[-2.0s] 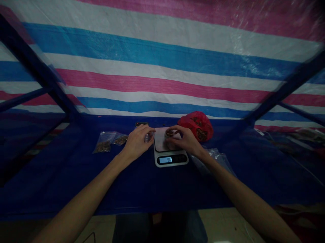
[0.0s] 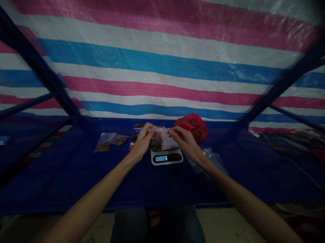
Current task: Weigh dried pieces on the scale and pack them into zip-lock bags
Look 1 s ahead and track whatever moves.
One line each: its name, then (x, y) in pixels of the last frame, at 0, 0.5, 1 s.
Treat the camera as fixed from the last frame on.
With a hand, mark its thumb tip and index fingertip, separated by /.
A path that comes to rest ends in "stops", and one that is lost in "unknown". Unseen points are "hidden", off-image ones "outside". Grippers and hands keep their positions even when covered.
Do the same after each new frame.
left hand: (157, 127)/(155, 132) (154, 130)/(154, 132) (161, 135)/(160, 136)
right hand: (170, 132)/(169, 135) (164, 133)/(164, 136) (160, 136)/(162, 141)

